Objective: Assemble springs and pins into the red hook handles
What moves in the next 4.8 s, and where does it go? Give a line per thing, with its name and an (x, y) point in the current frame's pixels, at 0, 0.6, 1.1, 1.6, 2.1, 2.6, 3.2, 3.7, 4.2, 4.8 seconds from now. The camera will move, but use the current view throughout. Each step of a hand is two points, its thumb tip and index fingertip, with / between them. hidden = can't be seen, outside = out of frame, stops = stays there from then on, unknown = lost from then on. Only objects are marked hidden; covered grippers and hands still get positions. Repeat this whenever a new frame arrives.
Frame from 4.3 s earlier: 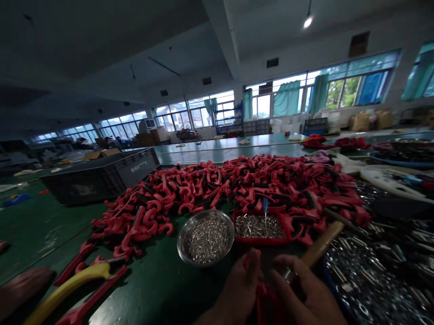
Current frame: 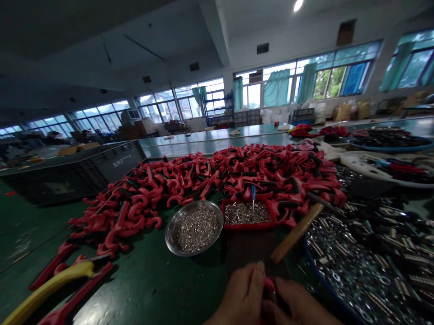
red hook handle: (269, 291) (266, 308) (265, 302) (267, 297) (257, 281) (252, 279) (249, 262) (249, 262) (252, 271) (258, 269)
metal coil spring: hidden (272, 283) (273, 296) (269, 273) (269, 272) (265, 270) (264, 268) (264, 268) (265, 268) hidden
left hand: (260, 262)/(268, 282) (254, 266)/(266, 276) (258, 280)/(266, 287) (261, 270)/(250, 257) outside/(249, 254) outside/(251, 254) (235, 213)/(231, 210) (232, 209)/(232, 210) (249, 261)/(247, 258) (255, 265)/(251, 261)
right hand: (263, 297)/(261, 302) (267, 285)/(263, 278) (263, 294)/(255, 277) (269, 298)/(264, 268) (275, 281)/(266, 255) (270, 280)/(262, 252) (240, 216)/(240, 211) (253, 215)/(253, 218) (272, 255)/(270, 262) (289, 260)/(272, 244)

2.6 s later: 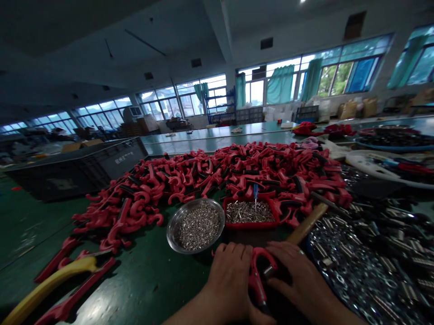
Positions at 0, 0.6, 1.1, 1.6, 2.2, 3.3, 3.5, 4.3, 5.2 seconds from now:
red hook handle: (255, 277) (252, 260) (252, 260) (255, 270) (261, 268) (257, 266) (257, 266) (253, 262) (260, 268)
metal coil spring: (268, 269) (267, 267) (267, 267) (268, 267) hidden (268, 266) (269, 266) (268, 268) (262, 251)
wooden-handled hammer: (307, 225) (307, 225) (307, 225) (307, 225) (307, 225) hidden hidden (352, 230) (333, 229)
left hand: outside/(255, 253) (238, 212)/(234, 208) (235, 207)/(235, 208) (252, 260)/(250, 257) (258, 264)/(254, 260) (280, 323)/(260, 241) outside/(260, 247) (244, 291)/(259, 267) (242, 257)/(240, 241)
right hand: (273, 279)/(266, 251) (243, 214)/(243, 209) (256, 214)/(256, 216) (276, 254)/(273, 261) (294, 260)/(276, 243) unknown

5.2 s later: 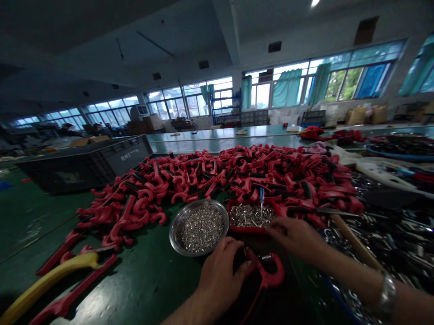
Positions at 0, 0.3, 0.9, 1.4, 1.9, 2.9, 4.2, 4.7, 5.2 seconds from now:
blue-handled screwdriver: (262, 198) (260, 196) (284, 233) (288, 250) (285, 258) (289, 247) (274, 204) stops
left hand: (247, 263)/(244, 245) (254, 265)/(250, 243) (250, 266)/(247, 244) (250, 266)/(247, 242) (251, 266)/(247, 243) (243, 257)/(246, 241) (201, 231)/(202, 230) (200, 232)/(204, 229) (209, 233)/(208, 234)
right hand: (269, 227)/(269, 227) (257, 197)/(260, 194) (272, 237)/(271, 233) (275, 252)/(277, 249) (271, 260)/(271, 256) (275, 250)/(280, 245) (207, 225)/(208, 220) (222, 227)/(222, 229) (281, 253)/(276, 254)

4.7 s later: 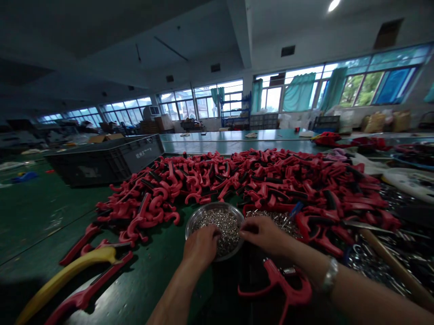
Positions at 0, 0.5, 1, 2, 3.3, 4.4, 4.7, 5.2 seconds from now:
red hook handle: (281, 284) (281, 284) (286, 289) (287, 291) (264, 285) (282, 289) (281, 288) (284, 286)
left hand: (217, 236)/(221, 234) (226, 238)/(224, 240) (223, 242)/(226, 240) (246, 250)/(249, 250) (233, 223)/(234, 229) (223, 226)/(223, 229) (253, 245)/(254, 247) (265, 252)/(273, 255)
right hand: (241, 233)/(240, 235) (307, 267)/(300, 268) (301, 266)/(297, 270) (321, 280)/(301, 277) (238, 223)/(236, 224) (304, 291)/(285, 283) (313, 303)/(283, 281) (308, 313)/(286, 280)

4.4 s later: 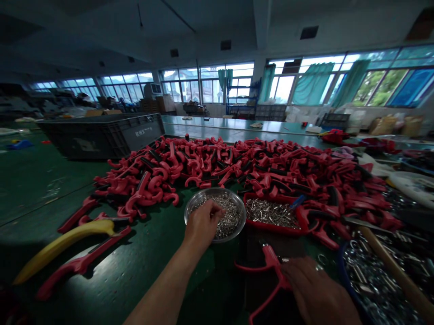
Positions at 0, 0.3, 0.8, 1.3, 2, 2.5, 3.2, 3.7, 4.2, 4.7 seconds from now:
red hook handle: (278, 274) (278, 273) (281, 272) (287, 273) (288, 275) (288, 277) (294, 280) (288, 279) stops
left hand: (224, 211)/(223, 213) (254, 232)/(254, 233) (265, 239)/(272, 243) (283, 261)/(272, 258) (278, 259)/(278, 260) (274, 260)/(280, 262) (274, 260)/(275, 250) (272, 268)/(264, 237) (250, 240)/(246, 227) (224, 219)/(220, 220)
right hand: (299, 278)/(281, 269) (307, 289)/(279, 267) (300, 297)/(281, 267) (308, 299)/(286, 271) (320, 305)/(291, 275) (317, 306)/(291, 278) (326, 286)/(307, 273) (341, 286)/(323, 280) (324, 291)/(301, 277) (320, 297)/(302, 278)

